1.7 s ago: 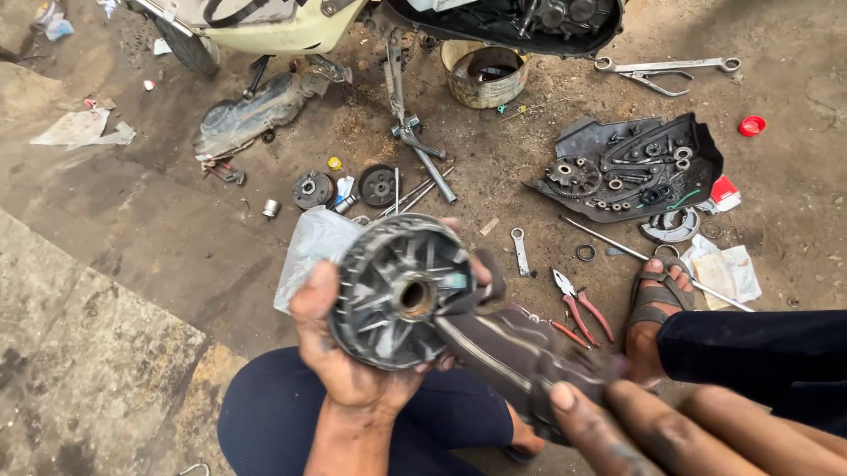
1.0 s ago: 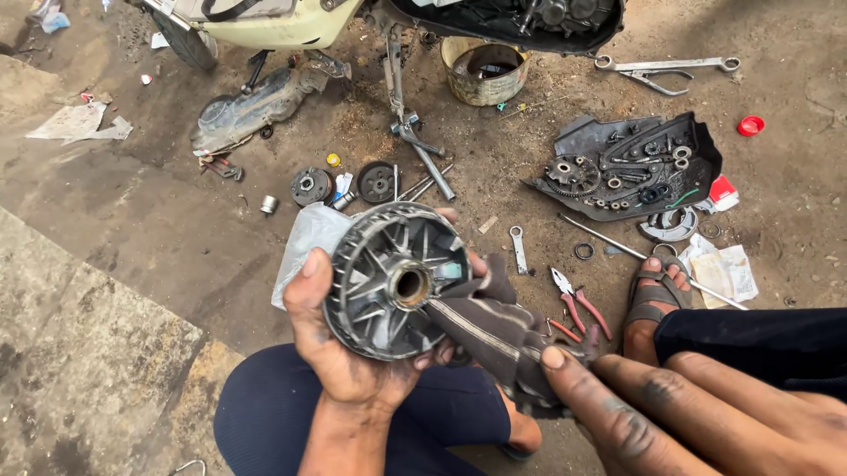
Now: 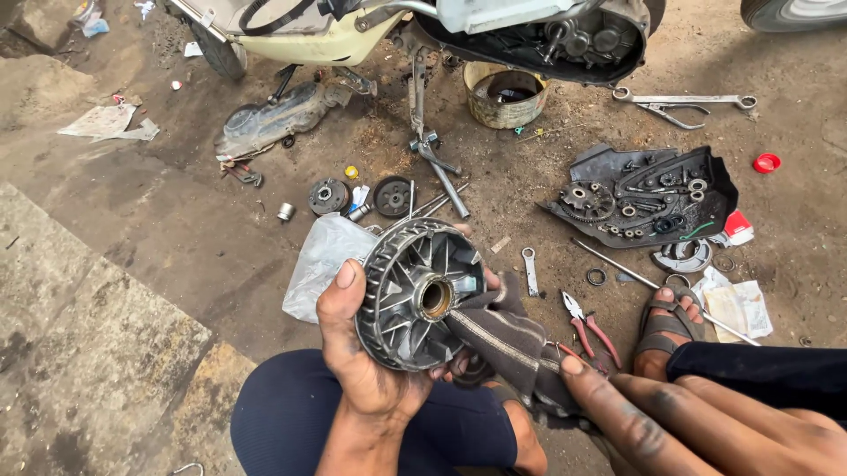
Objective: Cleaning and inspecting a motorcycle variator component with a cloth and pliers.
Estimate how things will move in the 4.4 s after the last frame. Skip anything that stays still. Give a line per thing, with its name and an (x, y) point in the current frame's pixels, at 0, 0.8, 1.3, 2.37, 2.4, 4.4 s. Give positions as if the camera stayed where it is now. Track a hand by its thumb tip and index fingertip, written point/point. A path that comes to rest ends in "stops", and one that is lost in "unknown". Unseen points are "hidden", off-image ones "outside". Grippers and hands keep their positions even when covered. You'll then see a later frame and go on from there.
round finned metal variator pulley: (420, 295) (395, 308) (389, 313) (368, 284) (368, 284) (436, 276)
dark striped cloth wrapped on a yellow-handled tool: (516, 350) (549, 371) (535, 365) (603, 347) (599, 341) (562, 323)
left hand: (345, 264)/(462, 235) (289, 291)/(435, 225) (288, 308)/(424, 230) (267, 274)/(379, 211) (266, 274)/(377, 210) (388, 251)/(455, 256)
right hand: (625, 447)/(581, 382) (632, 410)/(585, 363) (639, 423)/(602, 365) (680, 371)/(649, 329) (686, 362)/(655, 316) (729, 373)/(706, 332)

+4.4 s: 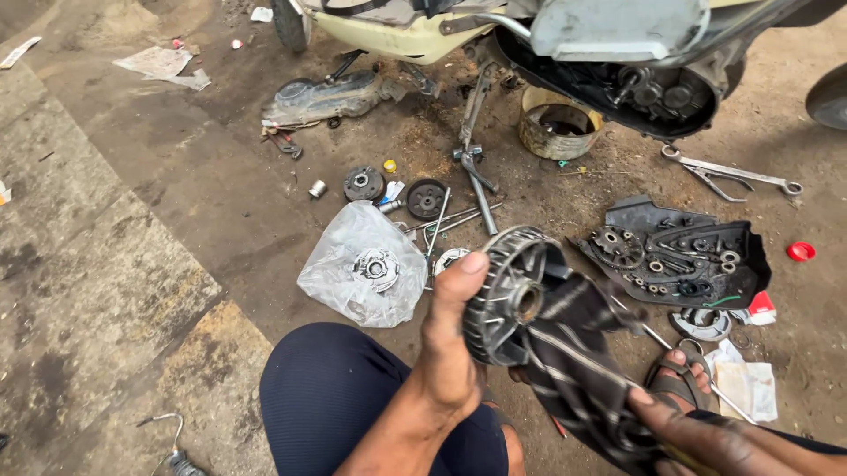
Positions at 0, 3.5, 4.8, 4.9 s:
round finned metal variator pulley: (513, 296) (531, 335) (531, 344) (519, 337)
dark striped cloth wrapped on a yellow-handled tool: (585, 370) (591, 398) (601, 416) (610, 416)
left hand: (473, 260)/(533, 281) (494, 263)/(586, 294) (497, 281)/(577, 292) (486, 281)/(575, 284)
right hand: (754, 463)/(738, 416) outside/(643, 452) outside/(678, 450) outside/(691, 447)

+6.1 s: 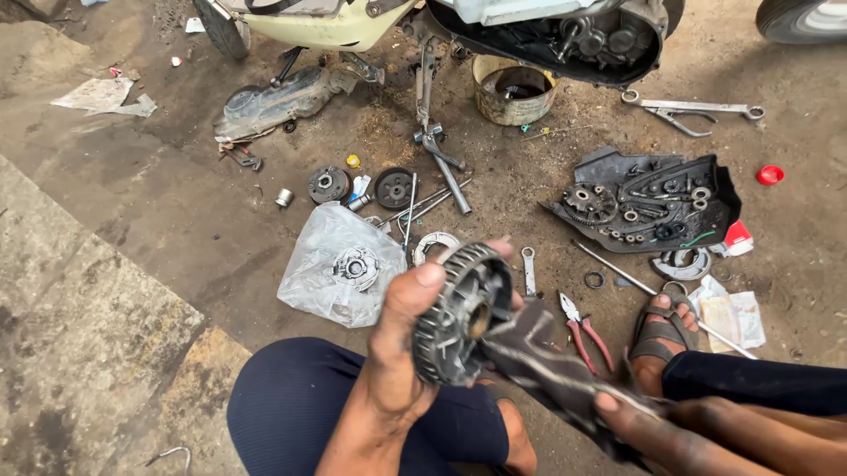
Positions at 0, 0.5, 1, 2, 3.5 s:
round finned metal variator pulley: (462, 315) (432, 289) (413, 286) (440, 294) (453, 306)
dark striped cloth wrapped on a yellow-handled tool: (553, 374) (593, 267) (582, 368) (545, 334) (529, 354)
left hand: (422, 265)/(509, 251) (371, 235)/(464, 239) (349, 234)/(453, 219) (379, 248)/(480, 229) (411, 251)/(500, 250)
right hand: (667, 444)/(628, 393) (773, 373)/(745, 288) (715, 388)/(690, 324) (633, 401)/(606, 352) (645, 441)/(585, 393)

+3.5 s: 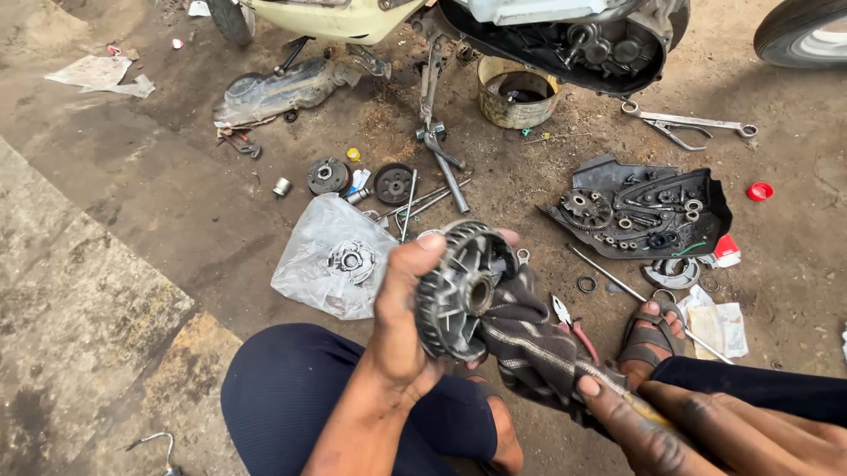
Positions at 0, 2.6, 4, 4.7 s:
round finned metal variator pulley: (466, 291) (465, 285) (413, 284) (421, 289)
dark striped cloth wrapped on a yellow-handled tool: (532, 346) hidden (607, 324) (605, 332)
left hand: (428, 232)/(515, 238) (364, 224)/(524, 246) (312, 242)/(480, 220) (321, 222)/(520, 230)

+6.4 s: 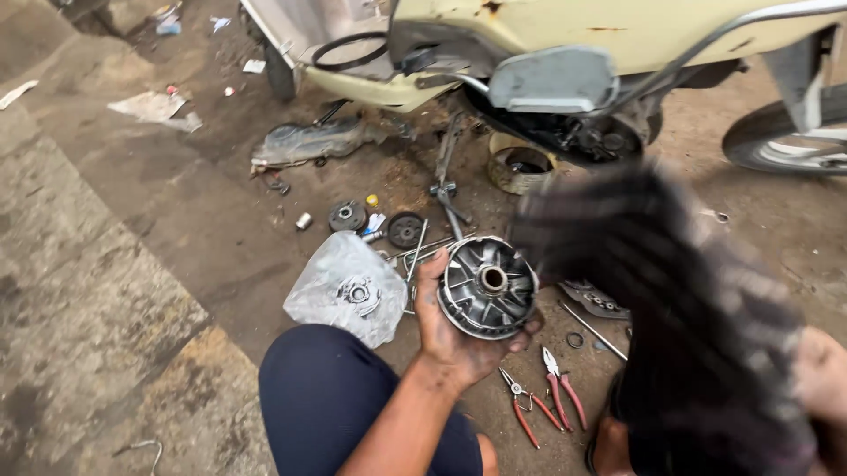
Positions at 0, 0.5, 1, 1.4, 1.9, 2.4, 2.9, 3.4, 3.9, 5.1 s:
round finned metal variator pulley: (487, 287) (503, 313) (523, 320) (524, 326) (533, 328) (520, 324) (609, 381) (531, 318) (524, 327) (586, 351)
dark striped cloth wrapped on a yellow-handled tool: (668, 304) (626, 391) (604, 394) (612, 398) (594, 381) (587, 378) (669, 464) (591, 367) (585, 377) (651, 426)
left hand: (438, 249)/(530, 258) (464, 271)/(539, 281) (497, 286)/(564, 296) (497, 292)/(571, 301) (521, 304)/(576, 329) (494, 292)/(558, 308) (607, 383)/(608, 386) (509, 291)/(573, 302) (503, 296)/(568, 313) (606, 364)/(592, 354)
right hand: (774, 376)/(758, 358) outside/(694, 430) outside/(665, 412) outside/(678, 422) outside/(638, 424) (663, 458)/(619, 392) outside/(649, 430) (668, 468)/(627, 408) outside/(634, 411) outside/(640, 418)

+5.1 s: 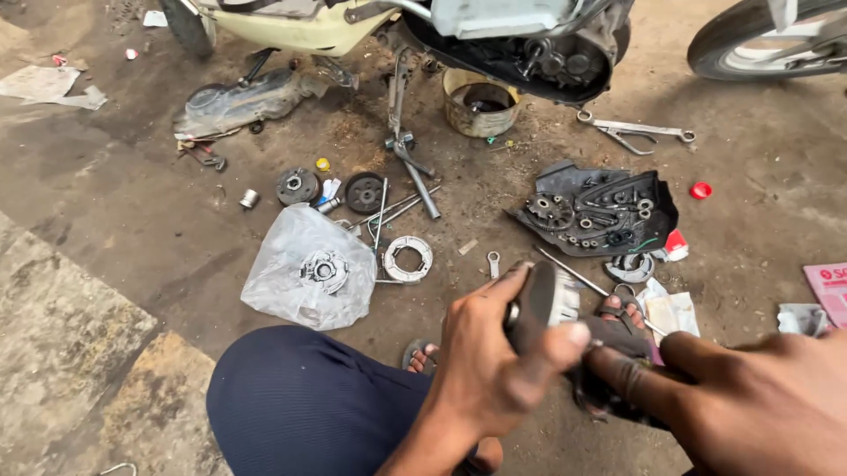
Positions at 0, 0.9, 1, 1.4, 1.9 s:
round finned metal variator pulley: (545, 309) (433, 306) (436, 305) (425, 284) (425, 281)
dark striped cloth wrapped on a yellow-handled tool: (615, 364) (635, 366) (630, 371) (609, 336) (612, 342)
left hand: (570, 330)/(551, 307) (335, 268)/(509, 238) (344, 272)/(506, 241) (364, 245)/(463, 234) (370, 253)/(453, 233)
right hand: (662, 420)/(603, 357) (694, 413)/(679, 358) (694, 416)/(676, 360) (729, 382)/(708, 326) (672, 360)/(654, 310)

